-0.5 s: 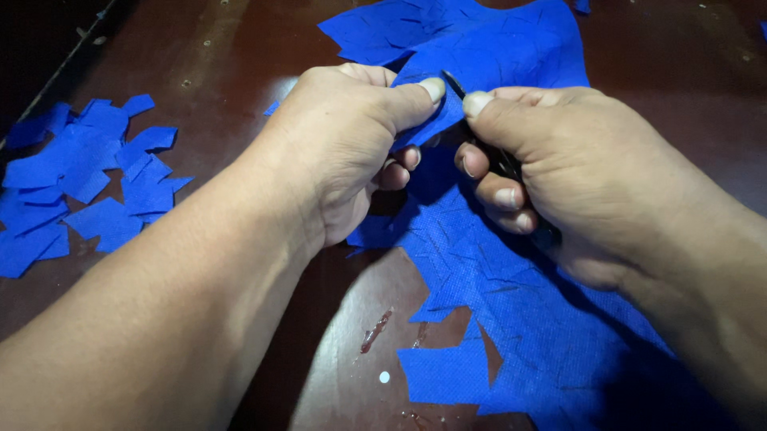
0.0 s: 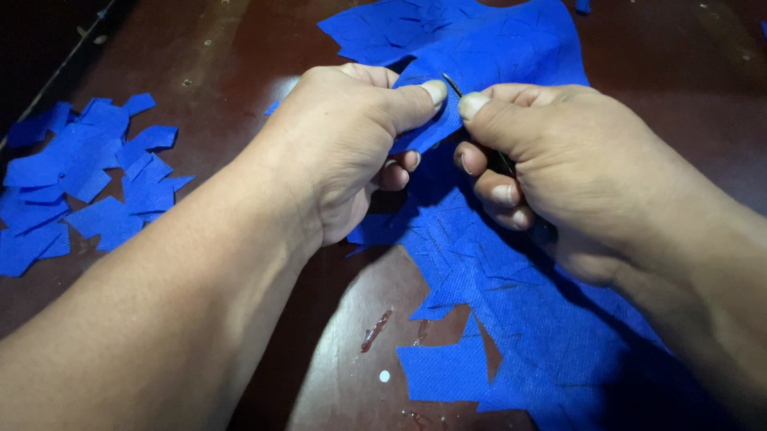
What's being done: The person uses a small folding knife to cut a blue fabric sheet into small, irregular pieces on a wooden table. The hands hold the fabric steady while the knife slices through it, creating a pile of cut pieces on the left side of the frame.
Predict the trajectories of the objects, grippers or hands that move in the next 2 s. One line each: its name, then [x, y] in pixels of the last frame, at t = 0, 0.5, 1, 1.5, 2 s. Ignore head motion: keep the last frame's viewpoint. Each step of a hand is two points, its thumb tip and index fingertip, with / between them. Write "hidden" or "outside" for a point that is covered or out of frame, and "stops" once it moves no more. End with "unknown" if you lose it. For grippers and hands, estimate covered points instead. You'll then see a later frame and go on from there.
large blue fabric sheet: [491, 245] [493, 242] [506, 227] [499, 231] [498, 241]
small black snips: [501, 162] [517, 164] [538, 127] [526, 150] [512, 148]
left hand: [446, 86]/[408, 105] [430, 85]/[390, 102] [426, 84]/[391, 103] [432, 91]/[414, 99] [419, 89]/[413, 103]
right hand: [457, 101]/[482, 134] [496, 111]/[460, 153] [492, 93]/[468, 146] [504, 95]/[468, 142] [474, 98]/[450, 149]

